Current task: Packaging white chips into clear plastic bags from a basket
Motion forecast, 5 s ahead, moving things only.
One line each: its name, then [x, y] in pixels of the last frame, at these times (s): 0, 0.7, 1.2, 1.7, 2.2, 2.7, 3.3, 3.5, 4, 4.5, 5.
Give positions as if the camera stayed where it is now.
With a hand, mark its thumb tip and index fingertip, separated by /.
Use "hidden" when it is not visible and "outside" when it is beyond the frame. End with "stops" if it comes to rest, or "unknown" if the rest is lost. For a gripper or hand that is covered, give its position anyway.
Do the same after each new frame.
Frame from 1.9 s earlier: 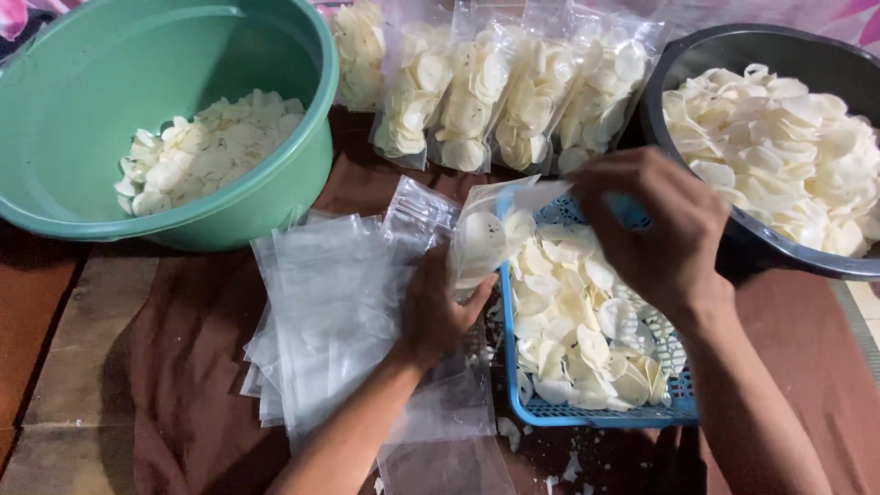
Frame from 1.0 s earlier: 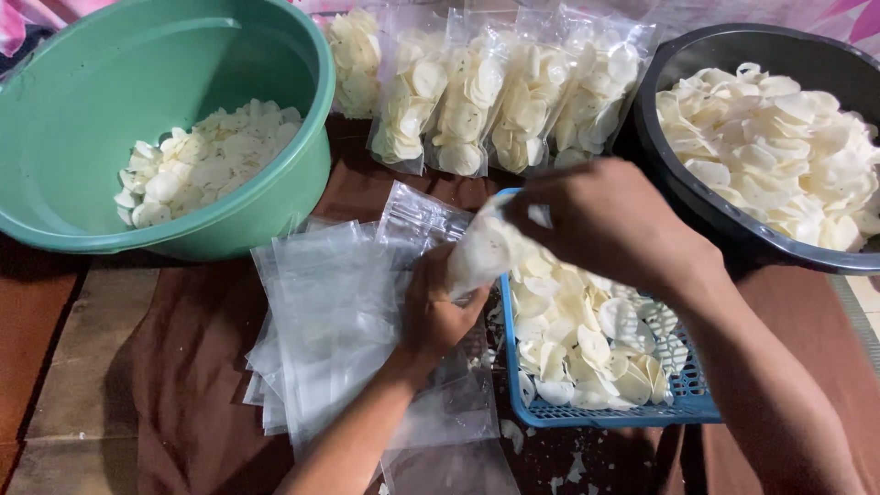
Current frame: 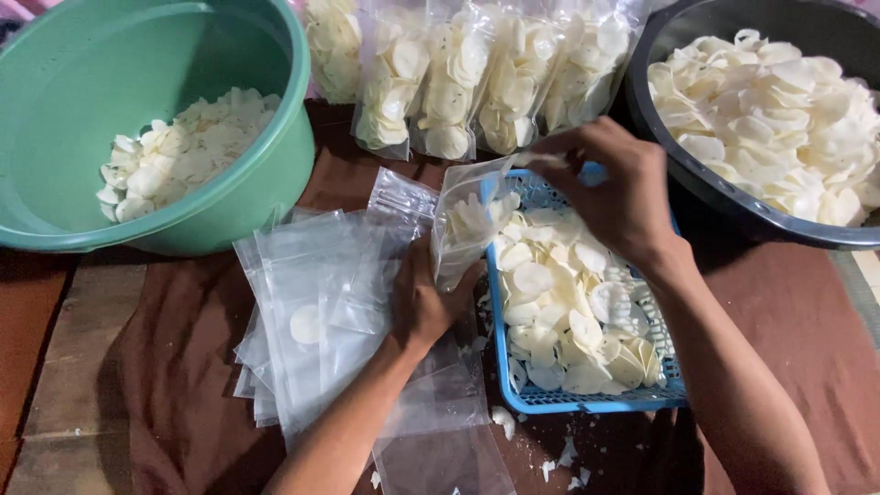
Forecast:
clear plastic bag partly filled with chips: [467, 220] [473, 229] [479, 229] [474, 224] [477, 225] [476, 237] [479, 226] [480, 228] [482, 226] [479, 228] [464, 235]
white round chip: hidden hidden hidden hidden [541, 154] [506, 203] hidden hidden hidden hidden hidden
white round chip: hidden hidden hidden hidden hidden hidden hidden hidden hidden [527, 171] [468, 226]
right hand: [532, 166]/[534, 151] [512, 172]/[538, 199] [514, 165]/[510, 161] [497, 255]/[511, 253] [559, 142]/[567, 134] [495, 197]/[503, 192] [537, 160]/[540, 168] [506, 248]/[532, 244] [523, 252]/[541, 233] [559, 177]/[551, 164] [464, 202]/[482, 219]

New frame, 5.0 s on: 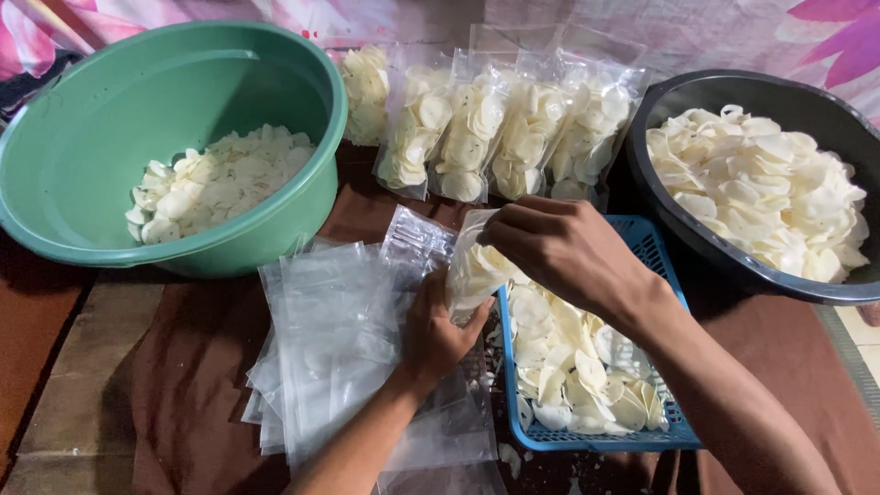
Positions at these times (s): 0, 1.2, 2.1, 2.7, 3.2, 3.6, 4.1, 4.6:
right hand: [489, 231]/[503, 248] [506, 239]/[506, 245] [489, 256]/[478, 256] [491, 255]/[476, 261] [476, 256]/[474, 254] [558, 207]/[564, 194] [552, 283]/[557, 281] [560, 257]/[552, 247]

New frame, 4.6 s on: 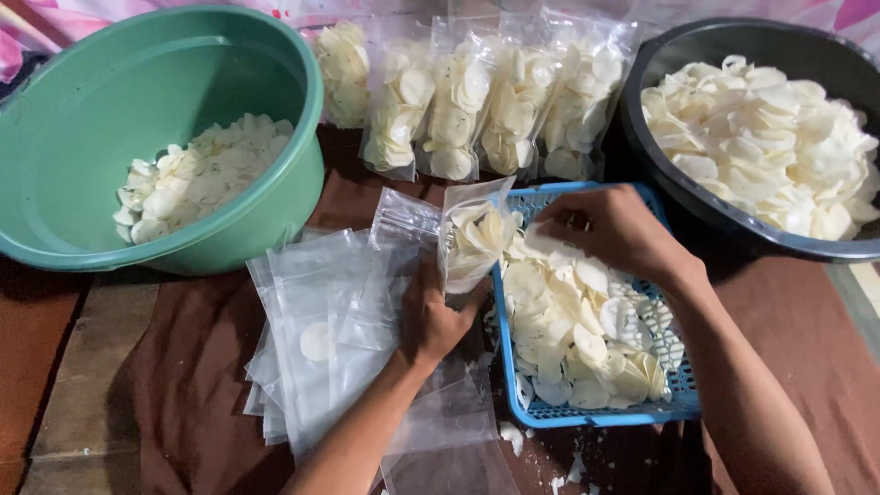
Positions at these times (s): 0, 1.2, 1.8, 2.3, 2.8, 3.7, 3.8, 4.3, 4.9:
white round chip: hidden hidden [531, 236] [474, 218] hidden hidden hidden hidden hidden
right hand: [552, 234]/[543, 224] [523, 278]/[530, 269] [543, 217]/[540, 226] [496, 208]/[490, 213] [535, 246]/[534, 238] [553, 146]/[537, 133] [562, 146]/[547, 146] [542, 202]/[550, 207] [556, 310]/[552, 303]

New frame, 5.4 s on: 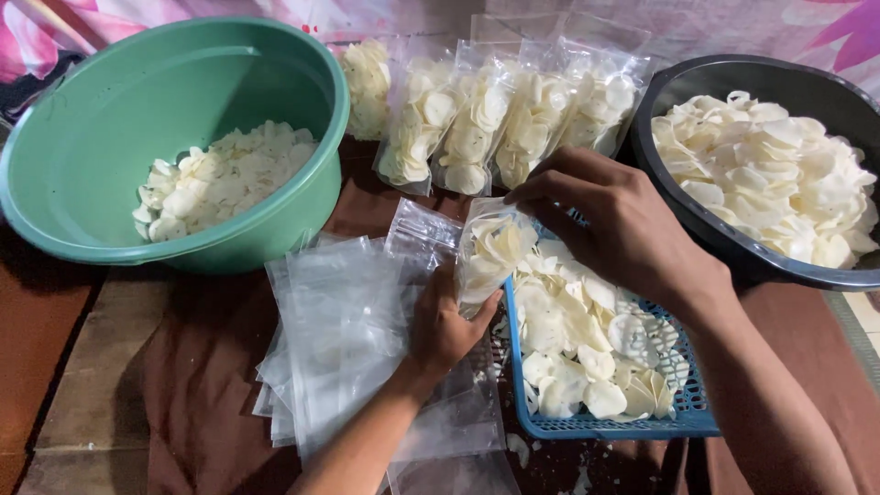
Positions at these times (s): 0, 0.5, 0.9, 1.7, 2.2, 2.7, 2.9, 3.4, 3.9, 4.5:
white round chip: hidden hidden hidden hidden hidden hidden hidden [549, 263] [519, 210] hidden
right hand: [526, 208]/[515, 202] [511, 226]/[517, 240] [511, 231]/[492, 237] [542, 263]/[549, 265] [534, 207]/[535, 198] [563, 215]/[563, 218] [537, 312]/[540, 281] [547, 256]/[538, 249] [544, 206]/[540, 207] [524, 235]/[543, 256]

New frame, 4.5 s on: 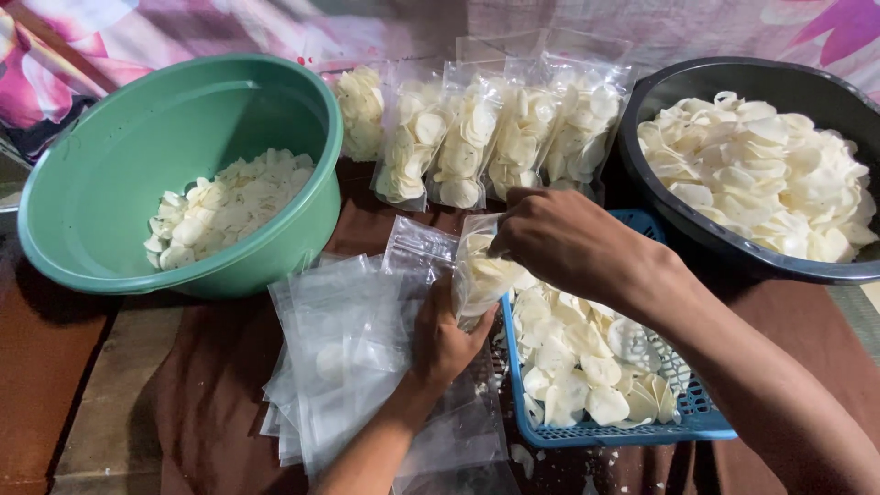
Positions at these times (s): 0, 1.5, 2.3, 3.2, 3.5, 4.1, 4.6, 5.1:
white round chip: hidden hidden hidden hidden hidden hidden [536, 203] [497, 241]
right hand: [511, 246]/[531, 266] [547, 280]/[541, 259] [567, 242]/[565, 238] [513, 245]/[525, 248] [538, 204]/[535, 205] [579, 289]/[579, 268] [556, 204]/[561, 194] [516, 235]/[496, 230]

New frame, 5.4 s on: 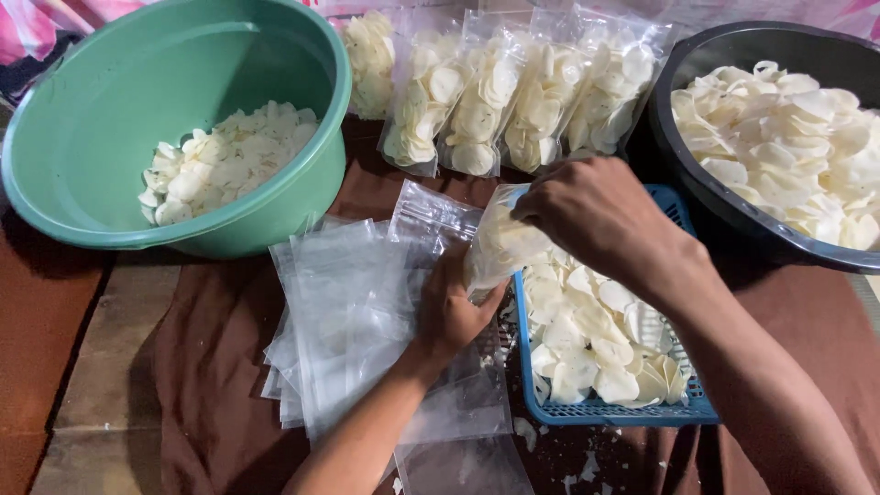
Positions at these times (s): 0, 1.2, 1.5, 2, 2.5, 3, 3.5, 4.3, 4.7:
white round chip: hidden [561, 173] [519, 210] hidden hidden hidden hidden hidden hidden
right hand: [536, 213]/[535, 217] [580, 168]/[581, 151] [540, 208]/[538, 195] [535, 203]/[528, 202] [531, 253]/[547, 244] [530, 260]/[545, 246] [555, 230]/[561, 237] [511, 208]/[501, 197] [574, 181]/[542, 159]

